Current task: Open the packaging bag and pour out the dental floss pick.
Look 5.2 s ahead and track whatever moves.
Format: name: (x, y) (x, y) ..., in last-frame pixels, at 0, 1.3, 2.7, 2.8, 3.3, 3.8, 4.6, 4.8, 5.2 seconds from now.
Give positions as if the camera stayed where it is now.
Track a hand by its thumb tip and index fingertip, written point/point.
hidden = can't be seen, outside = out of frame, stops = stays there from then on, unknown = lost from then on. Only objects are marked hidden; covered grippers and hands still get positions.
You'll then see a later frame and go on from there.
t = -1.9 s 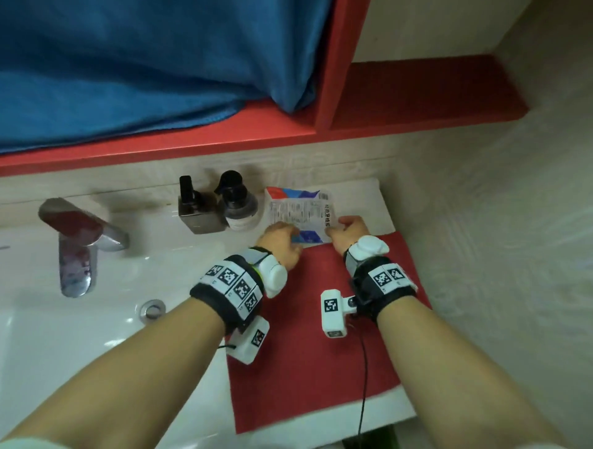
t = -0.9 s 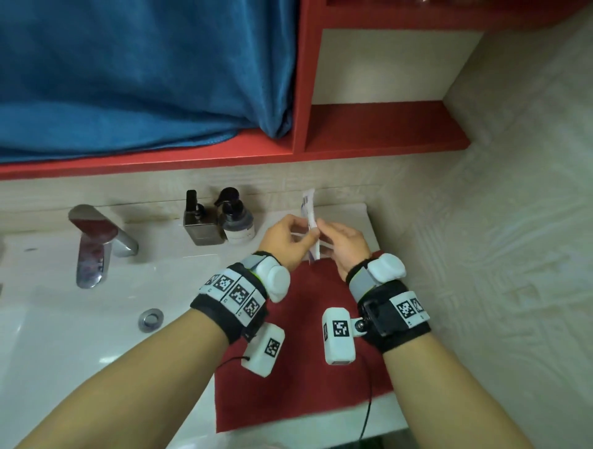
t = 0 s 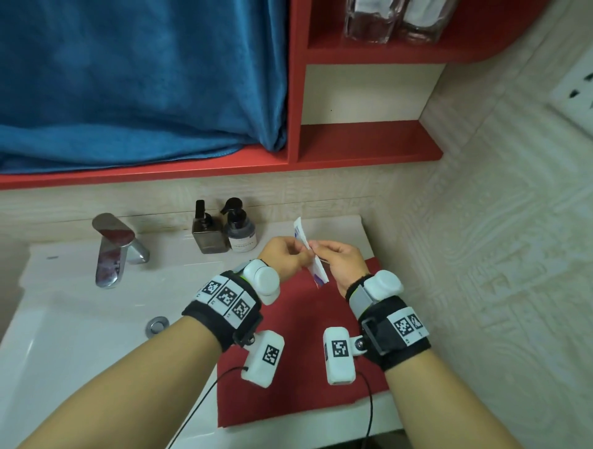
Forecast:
white printed packaging bag: (309, 252) (304, 273) (313, 282) (318, 276) (304, 263) (286, 283) (290, 287) (284, 284) (281, 284)
left hand: (312, 254)/(308, 260) (303, 268)/(300, 277) (293, 275)/(281, 286) (304, 278)/(288, 280) (284, 287)/(292, 239) (262, 292)/(271, 261) (279, 284)/(291, 264) (273, 284)/(284, 264) (271, 285)/(282, 266)
right hand: (312, 247)/(307, 246) (304, 280)/(305, 270) (329, 288)/(313, 275) (333, 281)/(319, 276) (313, 262)/(304, 255) (312, 265)/(303, 276) (296, 282)/(291, 295) (294, 284)/(293, 297) (298, 289)/(304, 309)

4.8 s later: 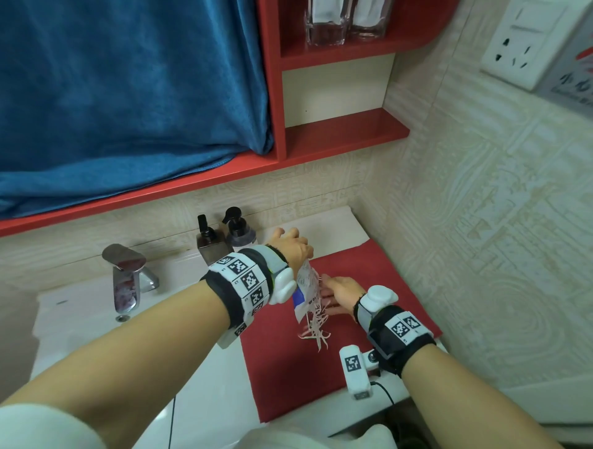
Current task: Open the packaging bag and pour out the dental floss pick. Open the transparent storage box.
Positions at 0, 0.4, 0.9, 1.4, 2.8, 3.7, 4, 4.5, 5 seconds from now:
white printed packaging bag: (306, 291) (303, 293) (309, 290) (307, 284) (306, 226) (302, 250) stops
small transparent storage box: (264, 315) (264, 315) (264, 315) (264, 315) (263, 295) (299, 280) (291, 282) (278, 274) (272, 277)
left hand: (295, 279)/(310, 253) (293, 277)/(308, 253) (294, 297)/(305, 253) (284, 300)/(293, 251) (273, 301)/(269, 259) (293, 272)/(299, 263) (288, 277)/(294, 273) (280, 282)/(291, 271) (286, 282)/(288, 271)
right hand: (320, 275)/(319, 288) (326, 278)/(332, 299) (313, 286)/(313, 287) (317, 279)/(316, 274) (301, 261)/(296, 253) (294, 281)/(302, 263) (295, 286)/(293, 276) (288, 290)/(284, 279) (284, 297)/(290, 277)

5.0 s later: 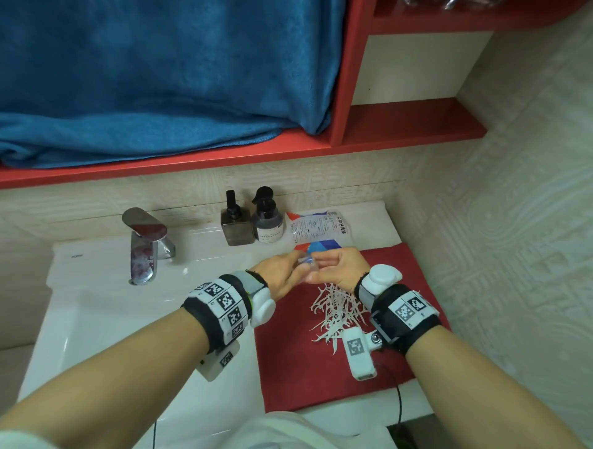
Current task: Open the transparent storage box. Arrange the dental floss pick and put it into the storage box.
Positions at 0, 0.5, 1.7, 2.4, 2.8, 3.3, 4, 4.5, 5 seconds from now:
small transparent storage box: (307, 263) (332, 306) (395, 328) (299, 283) stops
small stack of white floss picks: hidden hidden hidden hidden hidden hidden (355, 275) (342, 280) (346, 267)
white floss pick: (450, 320) (450, 320) (450, 320) (450, 320) (421, 298) (391, 275) (385, 269) (361, 292) hidden
white floss pick: hidden hidden hidden hidden (375, 266) (375, 266) (375, 266) (375, 266) (369, 278)
left hand: (309, 266)/(309, 254) (333, 271)/(335, 263) (360, 258)/(346, 261) (335, 230)/(330, 235) (336, 256)/(340, 251) (336, 253)/(340, 252) (362, 252)/(370, 267) (348, 273)/(349, 278) (342, 275)/(346, 273)
right hand: (305, 281)/(309, 260) (325, 305)/(330, 271) (364, 330)/(376, 294) (359, 289)/(372, 257) (394, 276)/(387, 249) (393, 281)/(380, 268) (371, 255)/(375, 249) (357, 269)/(357, 258) (368, 290)/(373, 273)

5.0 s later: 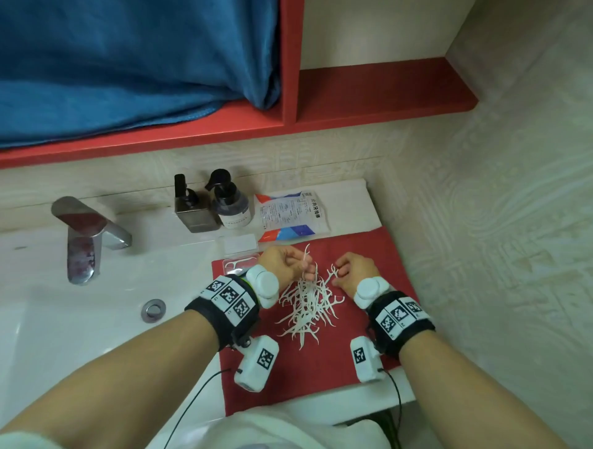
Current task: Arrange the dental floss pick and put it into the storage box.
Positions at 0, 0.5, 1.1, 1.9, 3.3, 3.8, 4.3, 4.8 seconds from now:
small stack of white floss picks: (307, 259) (302, 263) (310, 272) (319, 269) (310, 265) (303, 262) (311, 269) (312, 267)
white floss pick: (332, 273) (315, 262) (310, 264) hidden hidden hidden hidden hidden
white floss pick: hidden hidden hidden hidden (331, 286) (312, 273) (312, 263) hidden
left hand: (304, 267)/(307, 265) (302, 270)/(303, 270) (311, 280)/(313, 277) (321, 273)/(325, 276) (311, 268)/(310, 271) (306, 266)/(305, 266) (313, 270)/(318, 266) (314, 264)/(319, 265)
right hand: (332, 284)/(335, 268) (316, 270)/(315, 258) (312, 268)/(311, 263) (344, 258)/(343, 246) (333, 285)/(345, 281) (316, 262)/(316, 259) (309, 250)/(310, 251) (307, 247)/(309, 243)

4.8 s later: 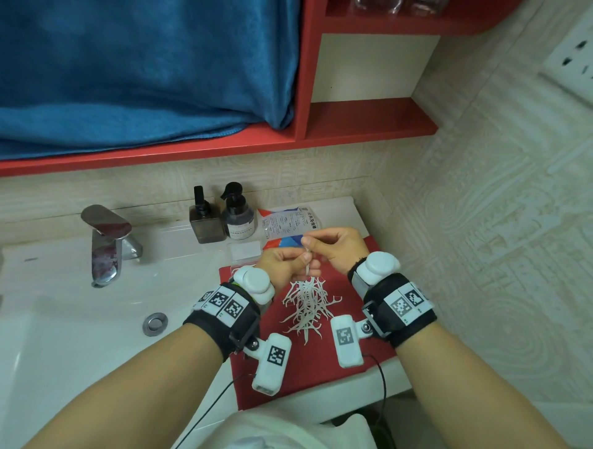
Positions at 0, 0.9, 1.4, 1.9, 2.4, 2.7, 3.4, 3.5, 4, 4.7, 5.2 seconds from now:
small stack of white floss picks: (308, 260) (298, 254) (297, 254) (296, 265) (307, 279) (315, 278) (315, 266) (314, 273) (306, 261) (299, 264) (299, 256)
white floss pick: hidden hidden (326, 262) (327, 274) (336, 284) (327, 279) (315, 258) hidden hidden hidden hidden
white floss pick: hidden (345, 310) (345, 310) (345, 310) (345, 310) (345, 310) (345, 310) (345, 310) (345, 310) (333, 287) (316, 280)
left hand: (310, 256)/(315, 257) (302, 257)/(307, 256) (300, 256)/(306, 256) (300, 268)/(304, 269) (310, 280)/(315, 283) (318, 279)/(325, 281) (317, 267)/(327, 268) (317, 272)/(325, 272) (309, 264)/(313, 267) (303, 260)/(306, 264) (301, 256)/(305, 258)
right hand: (302, 240)/(303, 235) (337, 263)/(328, 250) (333, 272)/(325, 256) (335, 281)/(334, 270) (342, 271)/(339, 269) (331, 267)/(328, 262) (316, 255)/(315, 245) (311, 258)/(313, 248) (318, 247)/(312, 240) (345, 277)/(338, 275) (320, 268)/(317, 266)

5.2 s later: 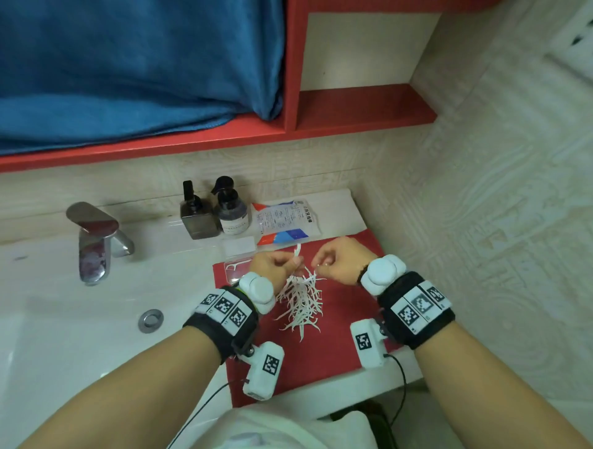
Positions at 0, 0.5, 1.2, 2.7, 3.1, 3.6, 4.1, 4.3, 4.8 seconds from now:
small stack of white floss picks: (296, 258) (300, 274) (301, 277) (301, 274) (301, 270) (293, 274) (291, 274) (292, 274) (302, 276)
white floss pick: hidden hidden hidden hidden hidden (319, 278) (307, 273) (307, 277) (314, 273)
left hand: (299, 259)/(302, 261) (304, 275)/(307, 279) (306, 278)/(309, 279) (304, 276)/(306, 279) (304, 272)/(307, 277) (297, 273)/(300, 278) (295, 273)/(299, 277) (296, 274)/(299, 277) (302, 278)/(304, 283)
right hand: (316, 269)/(313, 267) (305, 264)/(312, 265) (308, 274)/(313, 270) (319, 296)/(322, 277) (329, 289)/(326, 278) (319, 278)/(322, 278) (314, 278)/(309, 276) (311, 287)/(310, 281) (309, 277)/(309, 267)

